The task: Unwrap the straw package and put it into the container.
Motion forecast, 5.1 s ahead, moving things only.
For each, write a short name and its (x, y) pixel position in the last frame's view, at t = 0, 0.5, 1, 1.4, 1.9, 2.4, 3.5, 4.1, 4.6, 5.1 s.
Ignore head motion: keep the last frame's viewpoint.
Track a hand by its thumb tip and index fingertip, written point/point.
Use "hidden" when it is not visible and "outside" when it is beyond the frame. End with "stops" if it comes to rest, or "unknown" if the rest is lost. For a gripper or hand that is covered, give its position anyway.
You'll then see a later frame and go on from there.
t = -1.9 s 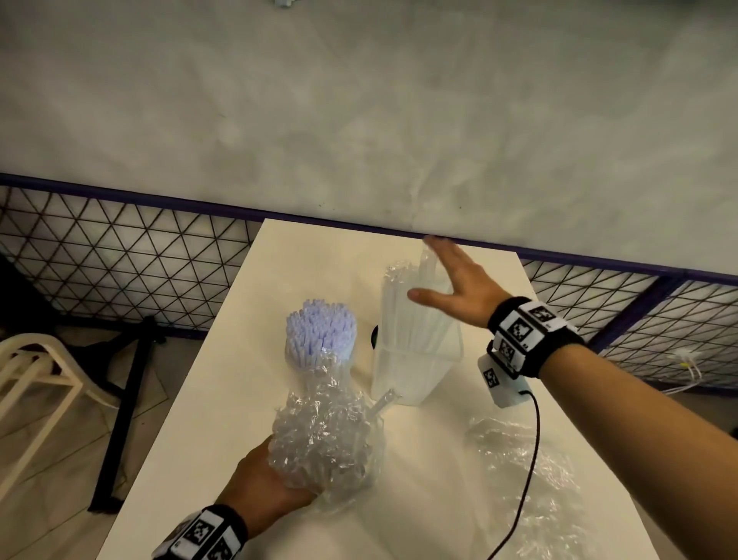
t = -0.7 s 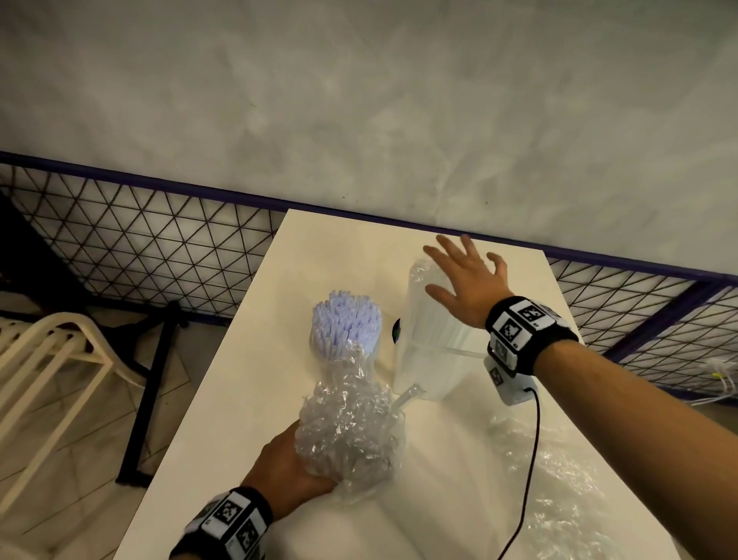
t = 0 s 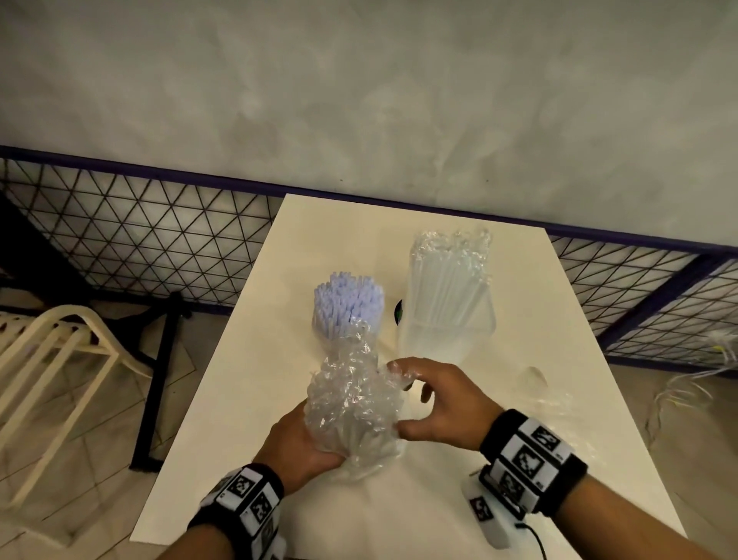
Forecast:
bunch of clear wrapped straws: hidden (408, 394) (409, 365) (437, 320) (506, 241) (463, 284) hidden hidden hidden hidden
right hand: (390, 432)/(379, 376) (389, 413)/(385, 393) (386, 375)/(382, 352) (419, 294)/(420, 290) (501, 198)/(504, 189) (460, 256)/(502, 189) (446, 264)/(435, 247) (471, 303)/(460, 249) (448, 282)/(444, 237) (413, 361)/(382, 311)

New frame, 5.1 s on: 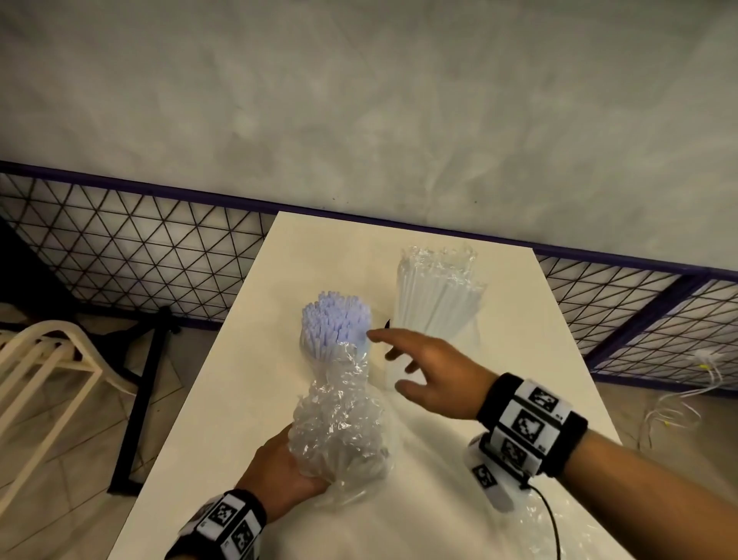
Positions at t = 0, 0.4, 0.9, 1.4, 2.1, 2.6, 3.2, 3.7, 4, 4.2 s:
bunch of clear wrapped straws: hidden hidden (385, 396) (385, 387) (416, 330) (467, 271) (446, 302) hidden hidden hidden
left hand: (335, 488)/(328, 450) (332, 504)/(335, 452) (338, 494)/(331, 451) (333, 493)/(330, 458) (327, 495)/(321, 453) (326, 494)/(324, 454) (329, 492)/(324, 441) stops
right hand: (400, 382)/(369, 332) (375, 422)/(342, 370) (366, 423)/(348, 392) (362, 408)/(385, 399) (402, 311)/(403, 303) (454, 246)/(460, 237) (431, 271)/(460, 212) (399, 299)/(409, 244) (408, 280)/(415, 224) (408, 286)/(402, 256)

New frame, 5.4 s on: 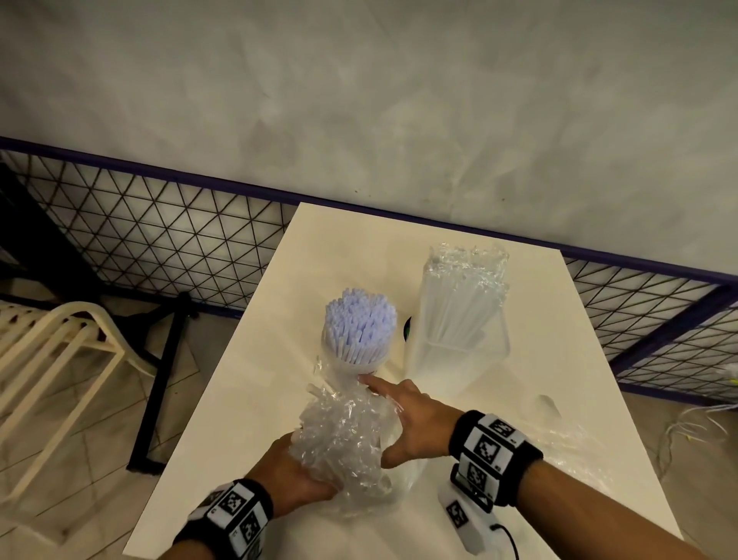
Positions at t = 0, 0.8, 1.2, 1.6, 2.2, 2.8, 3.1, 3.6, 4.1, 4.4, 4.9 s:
clear plastic package of wrapped straws: (347, 447) (337, 439) (341, 434) stops
bunch of clear wrapped straws: hidden (392, 400) (415, 366) (541, 236) (474, 308) hidden hidden hidden hidden hidden hidden
left hand: (339, 494)/(339, 457) (336, 483)/(330, 449) (336, 474)/(325, 453) (337, 479)/(329, 451) (335, 480)/(330, 448) (335, 474)/(330, 451) (334, 472)/(325, 452) (339, 467)/(326, 448) (339, 473)/(329, 458) (336, 473)/(332, 442) (336, 473)/(332, 451)
right hand: (378, 459)/(360, 373) (365, 427)/(369, 410) (387, 372)/(392, 361) (492, 242)/(504, 238) (454, 308)/(497, 223) (432, 288)/(445, 215) (446, 286)/(435, 259) (467, 305)/(464, 261) (460, 332)/(485, 268) (454, 300)/(461, 259) (400, 462)/(378, 385)

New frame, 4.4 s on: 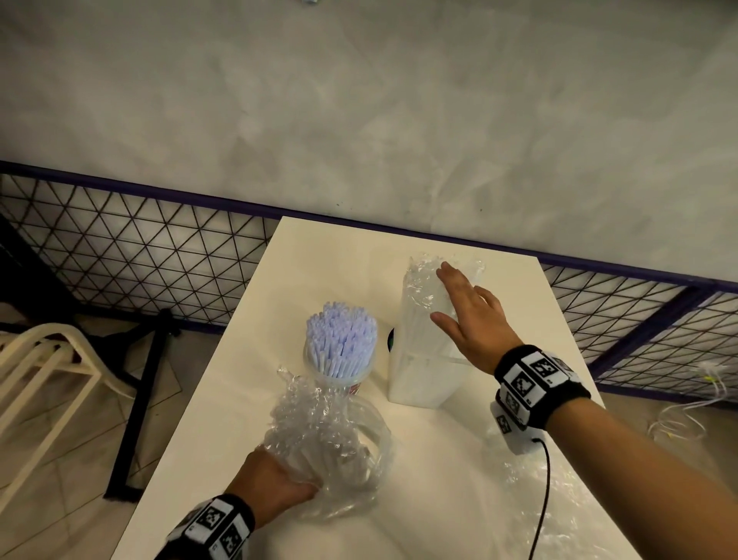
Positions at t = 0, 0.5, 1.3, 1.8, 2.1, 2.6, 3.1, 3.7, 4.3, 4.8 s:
clear plastic package of wrapped straws: (329, 448) (326, 449) (325, 460) (315, 462) (321, 454) (328, 452) stops
bunch of clear wrapped straws: hidden hidden (359, 425) (369, 411) (398, 365) (532, 233) (479, 310) hidden hidden hidden
right hand: (433, 310)/(439, 270) (384, 476)/(361, 398) (352, 484)/(334, 411) (349, 439)/(346, 418) (364, 389)/(363, 379) (481, 241)/(493, 228) (438, 318)/(455, 300) (430, 320)/(473, 218) (416, 299)/(419, 211) (424, 278)/(430, 232)

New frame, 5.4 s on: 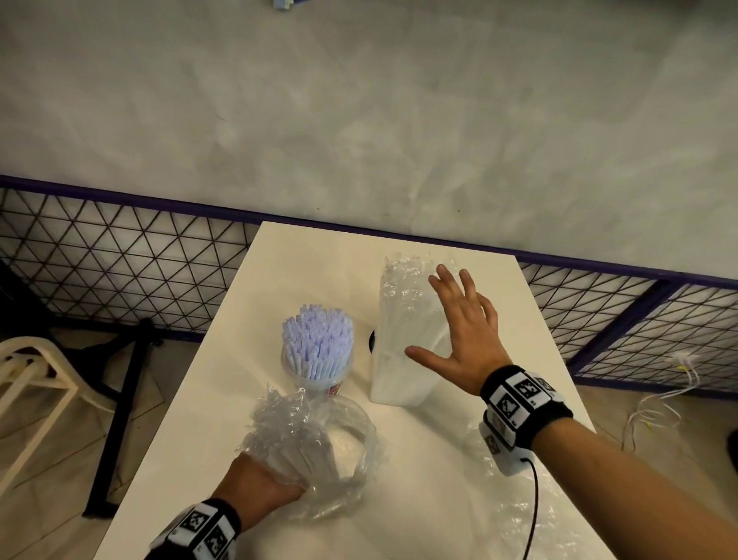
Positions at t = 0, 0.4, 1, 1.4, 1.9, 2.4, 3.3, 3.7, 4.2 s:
bunch of clear wrapped straws: hidden hidden hidden (341, 426) (344, 423) (347, 418) (423, 302) hidden hidden
right hand: (407, 344)/(432, 276) (386, 306)/(385, 266) (339, 453)/(326, 373) (320, 444)/(314, 410) (323, 439)/(324, 424) (325, 437)/(320, 424) (388, 325)/(414, 299) (380, 318)/(422, 209) (383, 315)/(381, 284)

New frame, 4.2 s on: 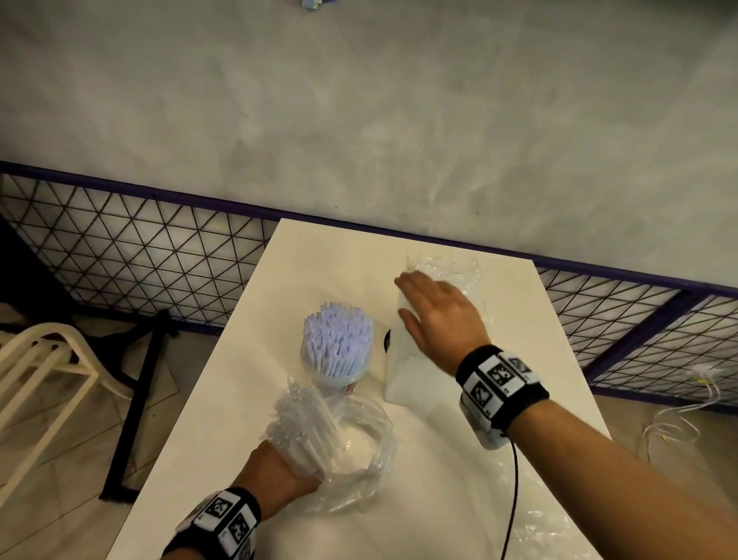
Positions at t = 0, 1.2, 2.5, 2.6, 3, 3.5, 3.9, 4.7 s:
bunch of clear wrapped straws: hidden hidden hidden hidden (342, 413) (354, 413) (380, 385) (451, 322)
left hand: (323, 488)/(311, 462) (323, 488)/(316, 455) (332, 475)/(323, 439) (333, 472)/(324, 444) (333, 461)/(325, 427) (335, 462)/(325, 428) (330, 463)/(325, 447) (331, 463)/(315, 453)
right hand: (404, 315)/(403, 284) (421, 305)/(418, 283) (321, 439)/(326, 429) (322, 439)/(326, 424) (327, 427)/(340, 424) (335, 429)/(344, 425) (353, 391)/(360, 395) (421, 345)/(434, 310)

